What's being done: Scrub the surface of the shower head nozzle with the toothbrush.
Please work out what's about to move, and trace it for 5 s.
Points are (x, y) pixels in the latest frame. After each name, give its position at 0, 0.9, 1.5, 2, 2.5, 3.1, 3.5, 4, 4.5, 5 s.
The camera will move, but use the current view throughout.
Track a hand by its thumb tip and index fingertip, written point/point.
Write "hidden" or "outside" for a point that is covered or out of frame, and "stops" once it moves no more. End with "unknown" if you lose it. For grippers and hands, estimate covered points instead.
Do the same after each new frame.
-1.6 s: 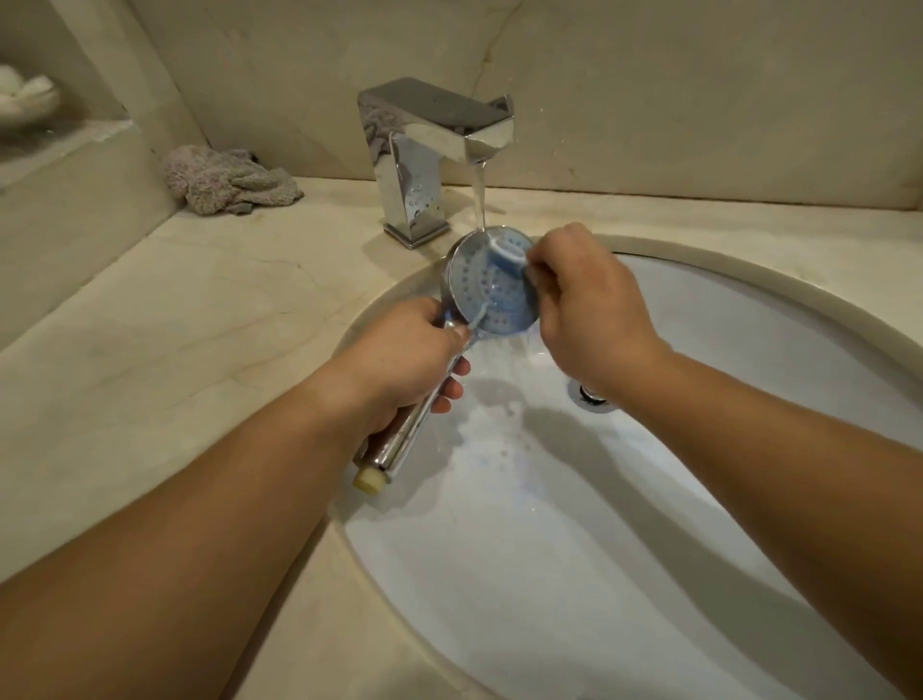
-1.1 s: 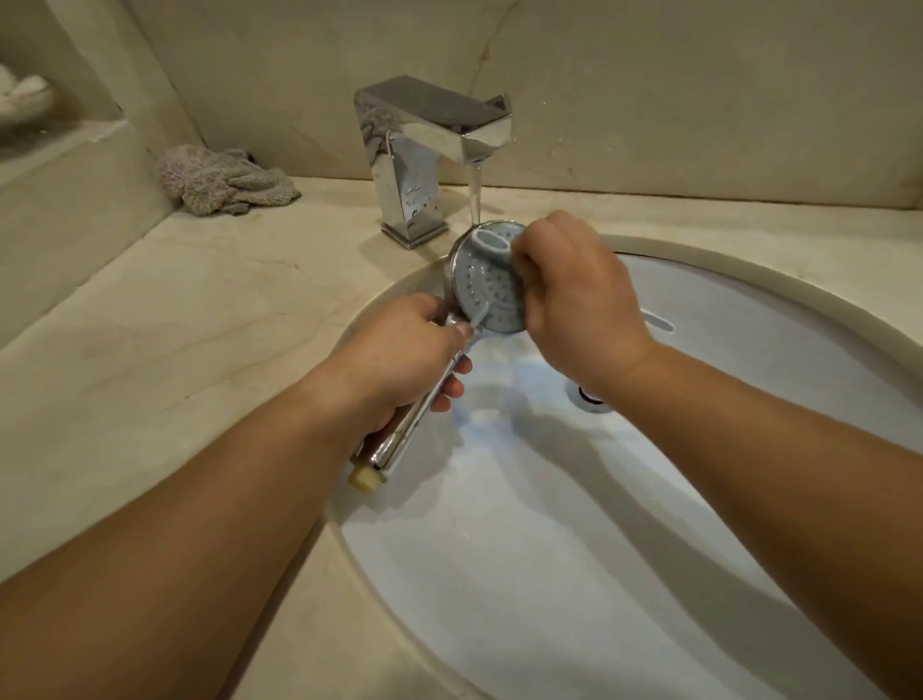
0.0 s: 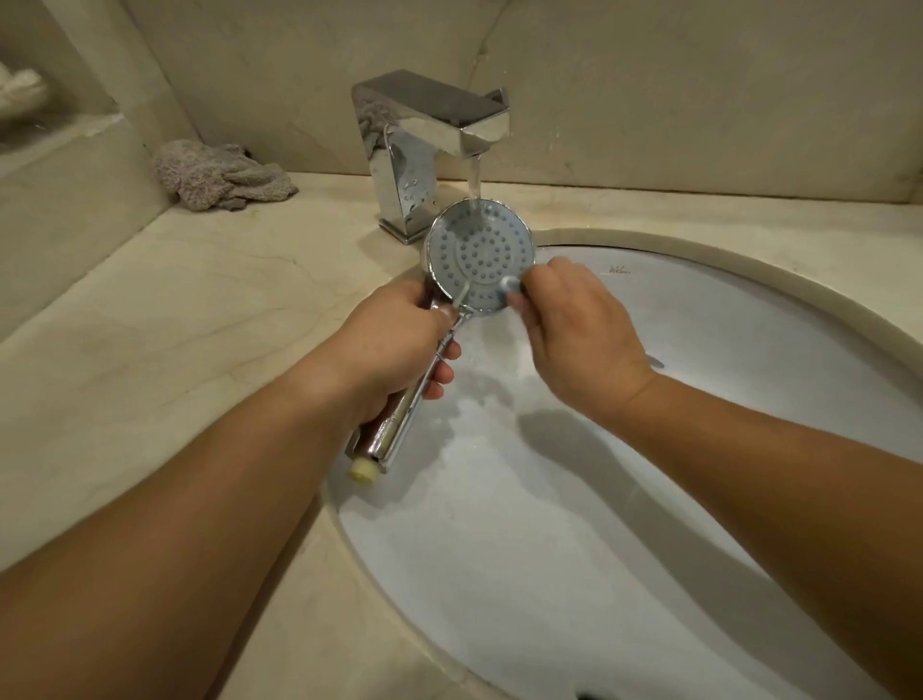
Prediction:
chrome shower head: (460, 300) (469, 298) (476, 302) (467, 300) (466, 300) (467, 291) (470, 293) (469, 289) (465, 285) (452, 283)
white and blue toothbrush: (511, 286) (539, 213) (497, 248) (498, 248) (489, 267) (495, 231) (472, 262) (486, 235) (516, 211) (554, 242)
right hand: (515, 290)/(533, 306) (538, 214)/(550, 239) (498, 249)/(515, 263) (508, 257)/(524, 269) (537, 278)/(526, 278) (542, 270)/(530, 268) (527, 282)/(514, 283) (534, 267)/(525, 268) (557, 251)/(550, 255) (584, 273)/(577, 274)

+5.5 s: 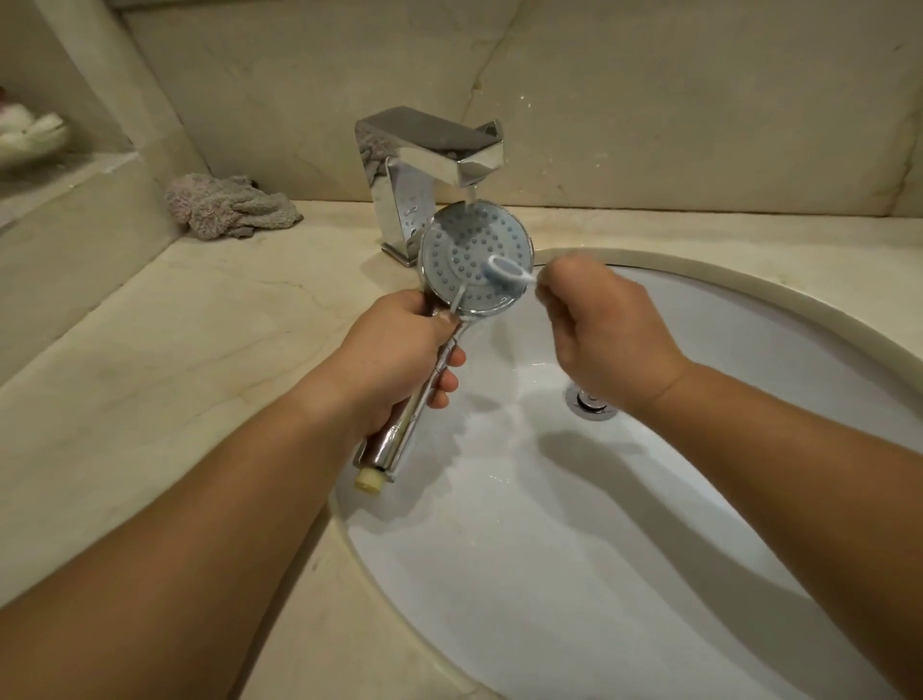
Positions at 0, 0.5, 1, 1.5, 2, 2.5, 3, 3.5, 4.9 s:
chrome shower head: (457, 302) (454, 302) (458, 304) (467, 306) (471, 312) (465, 307) (465, 317) (472, 317) (458, 305)
white and blue toothbrush: (518, 273) (519, 292) (503, 298) (511, 251) (502, 237) (488, 270) (479, 307) (480, 272) (537, 263)
right hand: (553, 302)/(546, 307) (560, 307)/(556, 309) (553, 312)/(545, 315) (550, 288)/(541, 290) (537, 281)/(531, 276) (535, 306)/(521, 300) (528, 322)/(519, 319) (525, 299)/(511, 292) (566, 294)/(562, 300)

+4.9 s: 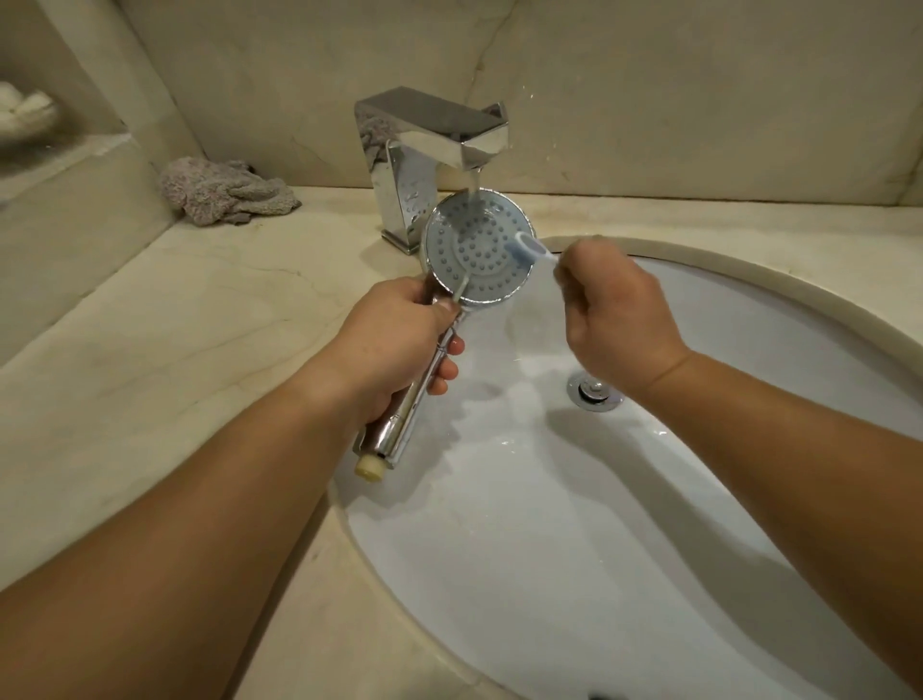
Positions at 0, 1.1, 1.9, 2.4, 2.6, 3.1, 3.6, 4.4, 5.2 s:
white and blue toothbrush: (541, 251) (505, 230) (488, 298) (493, 300) (516, 269) (526, 253) (527, 241) (484, 231) (496, 241)
right hand: (570, 283)/(566, 288) (542, 268)/(537, 262) (508, 325)/(510, 328) (520, 298)/(531, 323) (537, 278)/(544, 308) (544, 267)/(551, 298) (546, 254)/(556, 287) (515, 246)/(533, 267) (520, 264)/(544, 283)

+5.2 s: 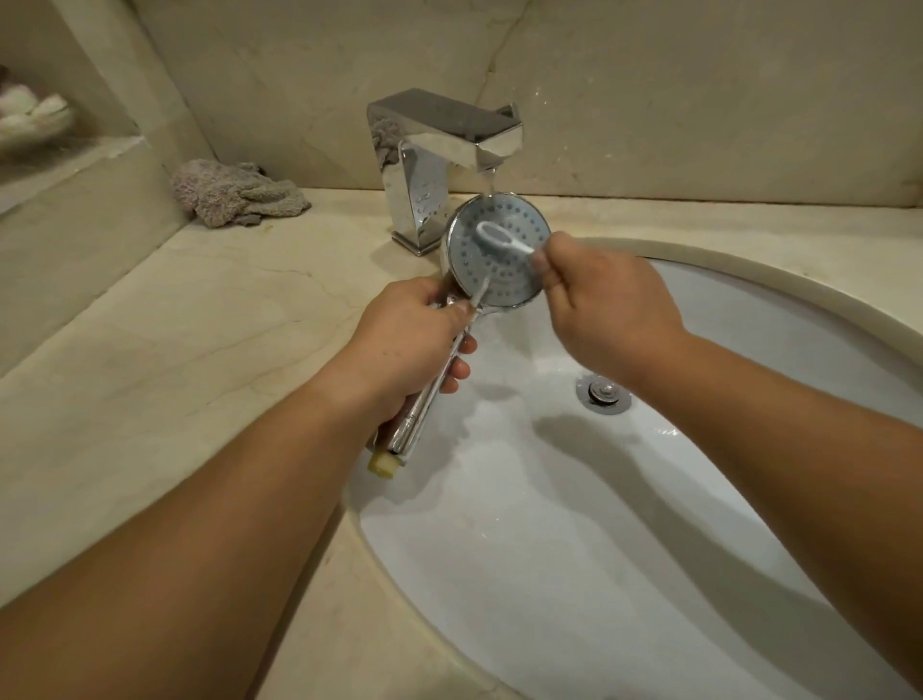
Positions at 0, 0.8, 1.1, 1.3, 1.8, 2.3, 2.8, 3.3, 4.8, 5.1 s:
white and blue toothbrush: (509, 242) (517, 269) (517, 288) (533, 276) (486, 268) (497, 265) (513, 299) (493, 250) (523, 205) (529, 215)
right hand: (533, 266)/(557, 284) (542, 279)/(566, 298) (549, 290)/(573, 312) (557, 282)/(579, 307) (518, 276)/(537, 290) (531, 273)/(556, 291) (545, 298)/(571, 318) (526, 262)/(547, 286) (546, 223)/(563, 246) (550, 235)/(564, 260)

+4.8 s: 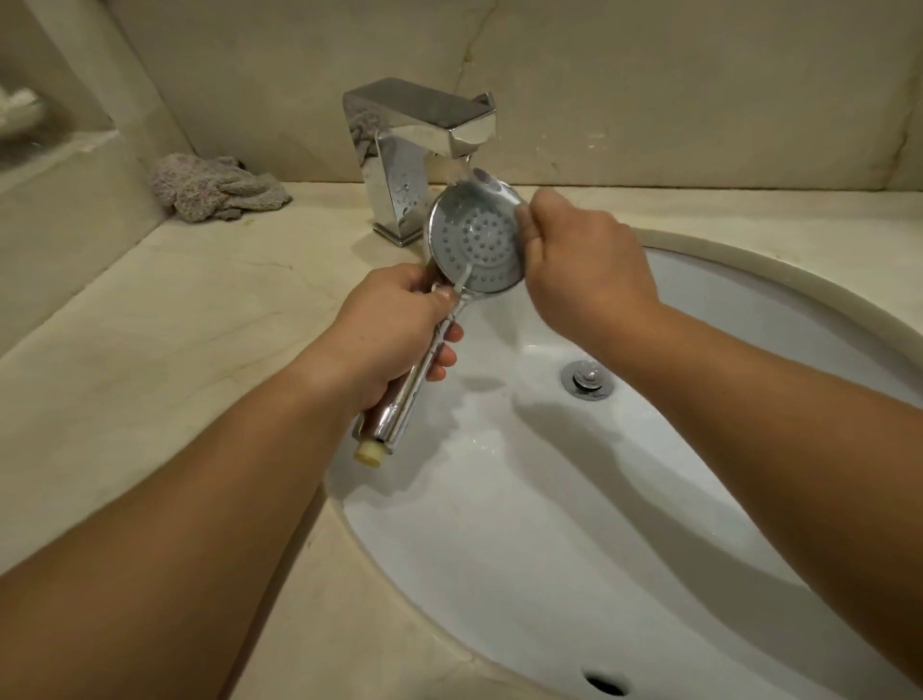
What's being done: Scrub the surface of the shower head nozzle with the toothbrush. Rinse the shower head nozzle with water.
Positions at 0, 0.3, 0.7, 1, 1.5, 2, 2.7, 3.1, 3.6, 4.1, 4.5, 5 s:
chrome shower head: (461, 280) (454, 273) (448, 272) (444, 269) (460, 280) (448, 270) (454, 279) (463, 272) (478, 274) (486, 285) stops
white and blue toothbrush: (499, 192) (506, 202) (488, 259) (516, 232) (472, 235) (503, 239) (458, 251) (564, 208) (547, 231) (534, 195) (531, 370) (556, 412)
left hand: (445, 289)/(460, 293) (441, 282)/(454, 292) (437, 281)/(452, 288) (434, 279)/(449, 287) (445, 285)/(458, 287) (435, 280)/(450, 289) (443, 288)/(456, 290) (472, 316)/(458, 270) (467, 266)/(470, 254) (466, 209)/(492, 245) (450, 225)/(491, 245) (501, 237)/(482, 231)
right hand: (523, 210)/(540, 233) (527, 222)/(542, 246) (512, 272)/(537, 290) (536, 253)/(558, 280) (505, 254)/(522, 266) (523, 257)/(550, 278) (483, 261)/(508, 283) (514, 184)/(524, 242) (507, 225)/(498, 231) (537, 204)/(507, 246) (535, 372)/(563, 393) (554, 231)/(528, 270)

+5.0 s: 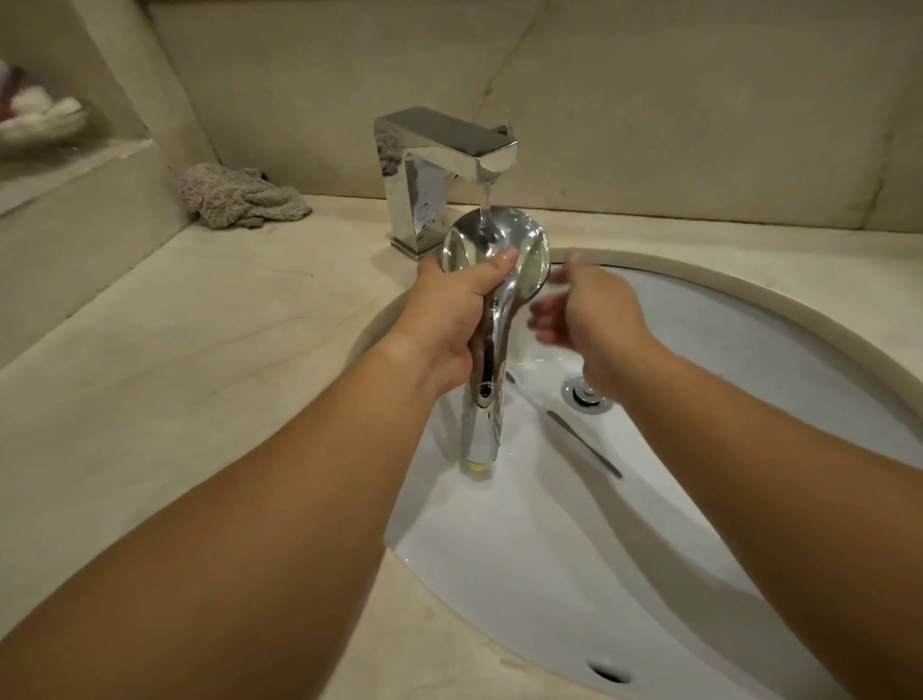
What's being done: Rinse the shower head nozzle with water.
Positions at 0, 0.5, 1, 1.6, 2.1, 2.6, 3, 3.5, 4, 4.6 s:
chrome shower head: (499, 297) (506, 307) (517, 355) (502, 270) (509, 296) (535, 312) (536, 309) (525, 293) (538, 285) (549, 264)
left hand: (517, 255)/(497, 249) (477, 243)/(496, 239) (456, 235)/(505, 231) (438, 227)/(477, 224) (473, 215)/(486, 250) (489, 262)/(487, 251) (490, 249)/(482, 269) (459, 243)/(458, 259) (485, 229)/(470, 240) (481, 247)/(484, 257)
right hand: (564, 253)/(538, 288) (530, 194)/(535, 226) (471, 225)/(476, 195) (471, 282)/(497, 282) (547, 330)/(554, 328) (553, 367)/(581, 350) (560, 344)/(608, 306) (582, 274)/(612, 254) (633, 221)/(658, 232) (516, 239)/(523, 280)

